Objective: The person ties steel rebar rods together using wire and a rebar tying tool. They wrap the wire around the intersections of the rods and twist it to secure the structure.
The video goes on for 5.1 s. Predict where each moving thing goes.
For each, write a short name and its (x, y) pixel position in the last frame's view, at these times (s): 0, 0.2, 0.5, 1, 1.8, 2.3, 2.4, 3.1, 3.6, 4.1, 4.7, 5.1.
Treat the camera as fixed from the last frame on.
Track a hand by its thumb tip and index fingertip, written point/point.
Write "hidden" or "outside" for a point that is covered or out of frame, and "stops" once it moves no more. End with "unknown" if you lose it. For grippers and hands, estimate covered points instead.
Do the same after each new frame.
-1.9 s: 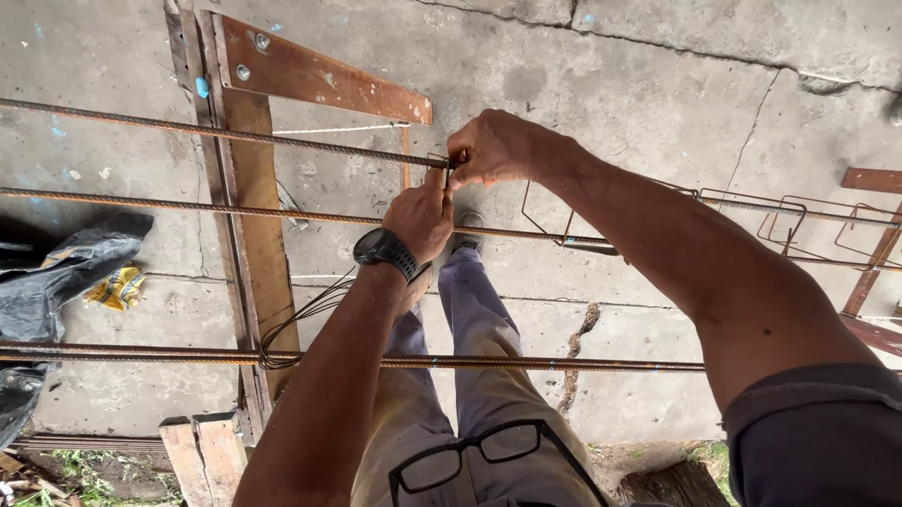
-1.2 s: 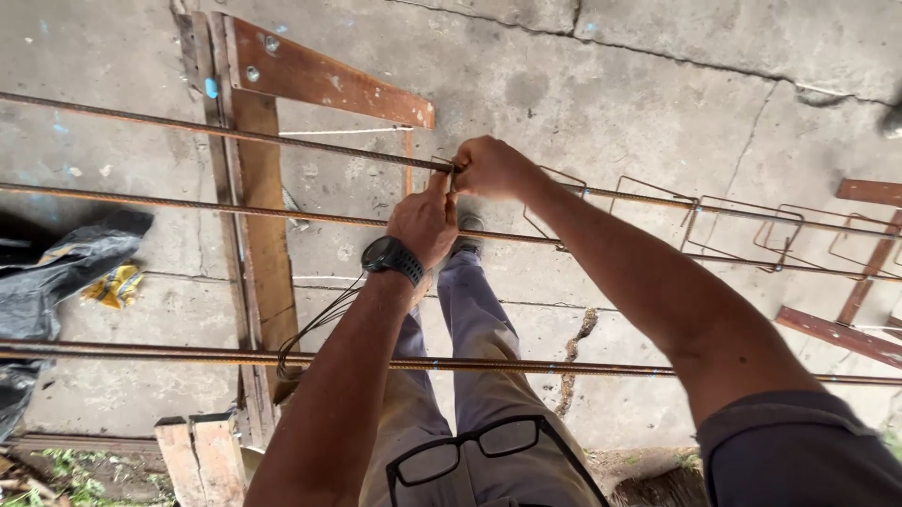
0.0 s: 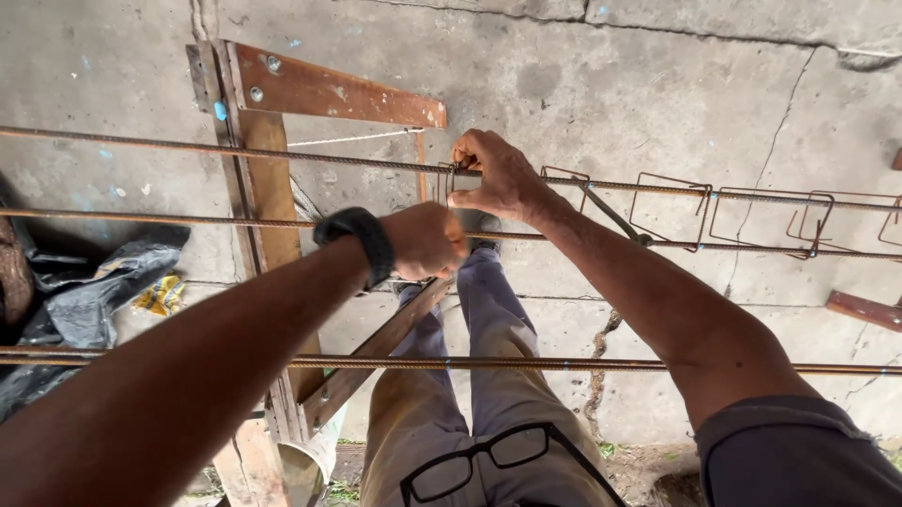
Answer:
bundle of tie wire: (451, 147) (481, 102) (421, 24) (564, 46) (575, 74) (578, 98) (574, 99) (610, 155) (609, 258) (580, 226) (612, 245) (627, 266)
long steel tying pincers: (615, 217) (615, 217) (615, 217) (615, 217) (615, 217) (615, 217) (615, 217) (615, 217) (615, 217) (615, 217) (636, 242) (820, 228)
left hand: (450, 251)/(460, 254) (481, 173)/(493, 168) (430, 57)/(438, 56) (525, 85)/(530, 93) (474, 171)/(448, 168) (466, 166)/(453, 166) (465, 167)/(453, 166) (469, 169)/(452, 153) (477, 171)/(450, 144) (522, 193)/(513, 185) (571, 238)/(593, 212) (584, 229)/(593, 233)
right hand: (452, 198)/(462, 158) (451, 187)/(460, 149) (448, 174)/(463, 163) (458, 171)/(469, 163) (469, 145)/(472, 147) (467, 161)/(471, 151) (465, 160)/(469, 153) (469, 144)/(471, 157) (476, 167)/(485, 172) (613, 187)/(604, 170) (642, 266)/(637, 240) (796, 180)/(807, 135)

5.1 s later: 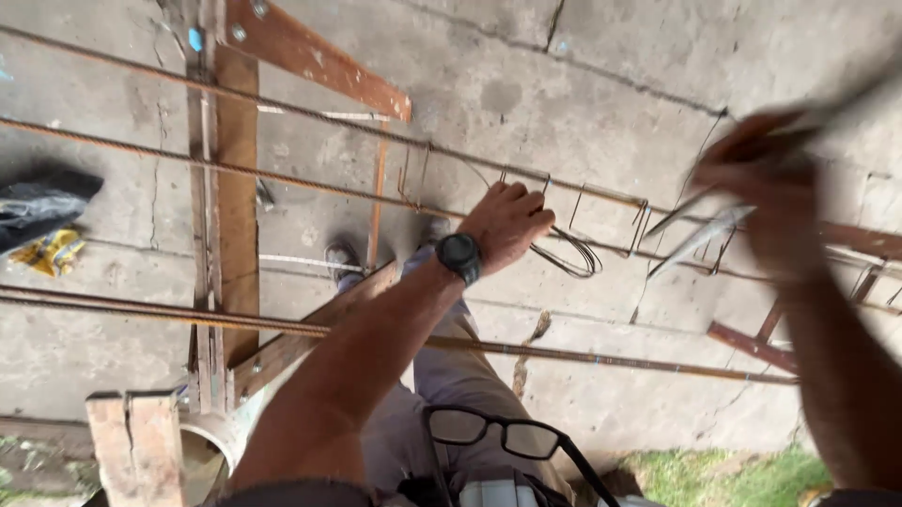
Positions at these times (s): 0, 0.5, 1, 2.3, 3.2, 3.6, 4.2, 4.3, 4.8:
bundle of tie wire: (567, 252) (560, 253) (565, 249) (574, 240) (590, 188) (599, 211) (563, 169) (568, 162) (642, 148)
long steel tying pincers: (733, 190) (512, 130) (461, 107) (459, 95) (462, 125) (476, 153) (506, 157) (511, 157) (498, 150)
left hand: (533, 217)/(541, 220) (536, 212)/(532, 221) (532, 205)/(534, 217) (542, 201)/(546, 205) (557, 175)/(536, 162) (550, 167)/(547, 160) (558, 176)/(548, 147) (561, 170)/(547, 148) (560, 115)/(561, 107)
right hand: (709, 180)/(720, 145) (577, 147)/(587, 151) (565, 101)/(506, 77) (554, 48)/(580, 28) (528, 128)/(571, 98) (544, 198)/(573, 168) (580, 201)/(577, 159) (590, 186)/(579, 158) (572, 167)/(587, 160)

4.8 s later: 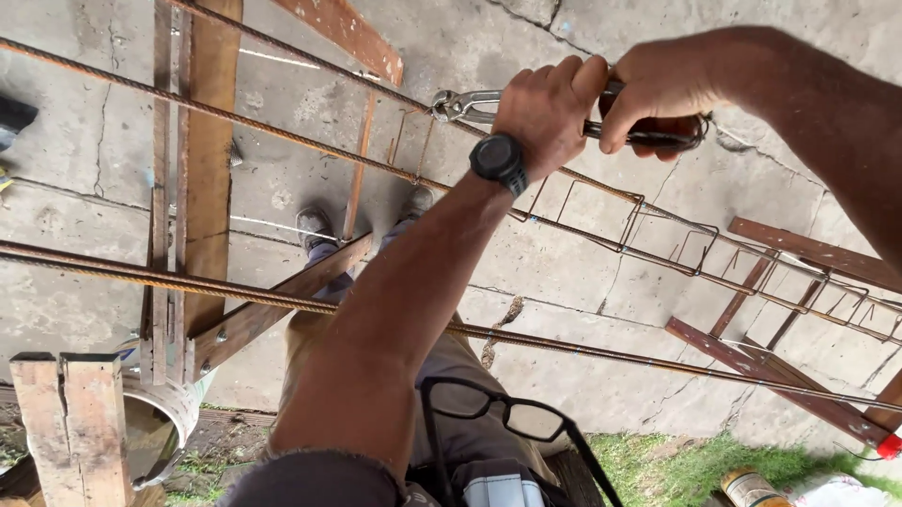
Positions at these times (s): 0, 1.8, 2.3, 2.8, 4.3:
long steel tying pincers: (543, 115) (524, 55) outside outside (589, 20)
left hand: (589, 91)/(593, 81) (629, 23)/outside (634, 14)/outside (629, 44)/(595, 10) (575, 67)/(601, 36)

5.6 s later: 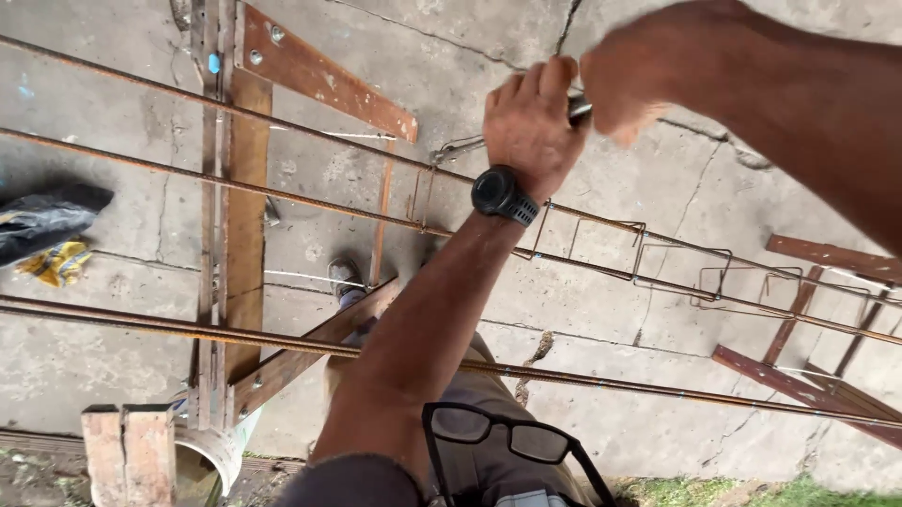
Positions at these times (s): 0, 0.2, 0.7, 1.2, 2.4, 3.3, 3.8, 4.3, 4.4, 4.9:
long steel tying pincers: (528, 124) (559, 127) (567, 152) (385, 108) outside outside outside outside outside outside
left hand: (600, 100)/(571, 78) (589, 142)/(605, 80) (580, 195)/(549, 136) (336, 6)/(344, 46) outside outside outside outside outside outside
right hand: (631, 118)/(633, 112) (628, 156)/(653, 138) (640, 171)/(644, 160) (658, 199)/(654, 232) outside outside outside outside outside outside

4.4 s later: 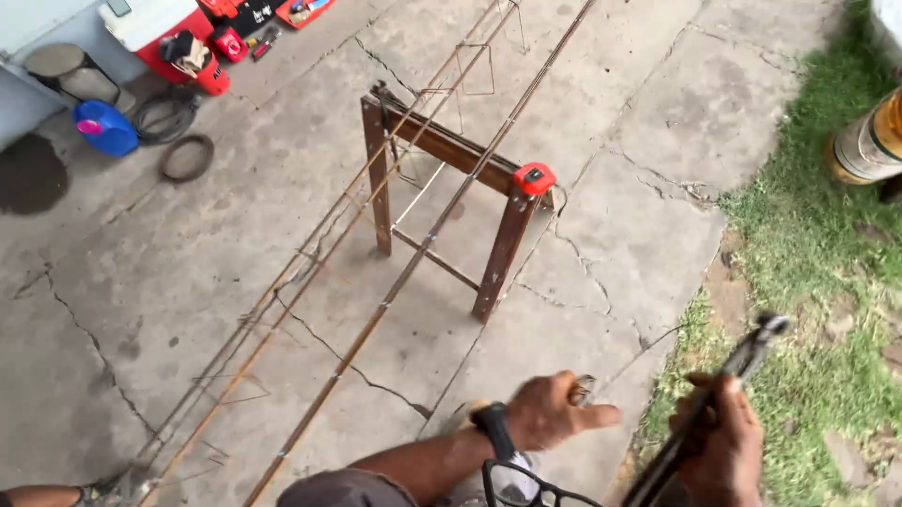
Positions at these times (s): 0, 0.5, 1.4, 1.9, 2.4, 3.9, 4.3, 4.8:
bundle of tie wire: (584, 389) (685, 212) (760, 88) outside outside outside outside outside
long steel tying pincers: (709, 401) (804, 230) (834, 51) outside outside outside outside outside
left hand: (617, 409)/(574, 409) (724, 207)/(692, 225) (790, 64)/(774, 68) outside outside outside outside outside
right hand: (730, 378)/(694, 379) (778, 222)/(763, 221) (811, 48)/(813, 64) unknown

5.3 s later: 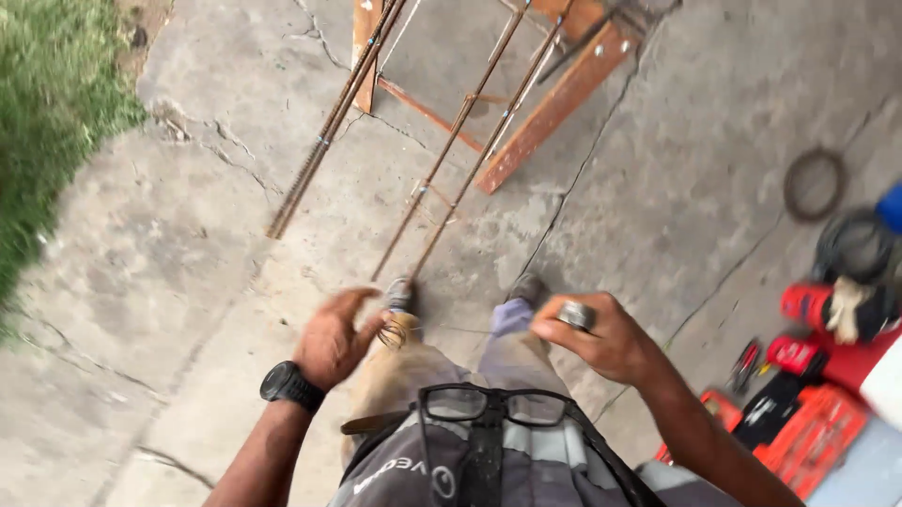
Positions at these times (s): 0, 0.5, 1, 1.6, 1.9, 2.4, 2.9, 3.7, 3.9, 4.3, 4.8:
bundle of tie wire: (390, 332) (467, 322) (427, 360) (480, 300) (513, 309) (440, 263) (421, 256) (422, 253) (441, 244) (486, 257) (472, 211)
long steel tying pincers: (575, 318) (611, 199) (622, 36) outside outside (528, 79) stops
rectangular steel stirrup: (434, 201) (434, 201) (434, 201) (434, 201) (434, 201) (434, 201) (452, 190) (448, 189) (444, 193) stops
left hand: (385, 313)/(380, 290) (489, 303)/(480, 327) (443, 299)/(462, 318) (496, 317)/(508, 312) (508, 312)/(517, 308) (464, 252)/(465, 257) (443, 233)/(453, 237) (448, 236)/(457, 238) (462, 236)/(466, 248) (489, 262)/(497, 260) (475, 209)/(466, 198)
right hand: (534, 323)/(542, 338) (589, 191)/(575, 211) (628, 17)/(619, 9) outside (568, 3)/outside (508, 102)/(503, 95) (458, 199)/(460, 195) stops

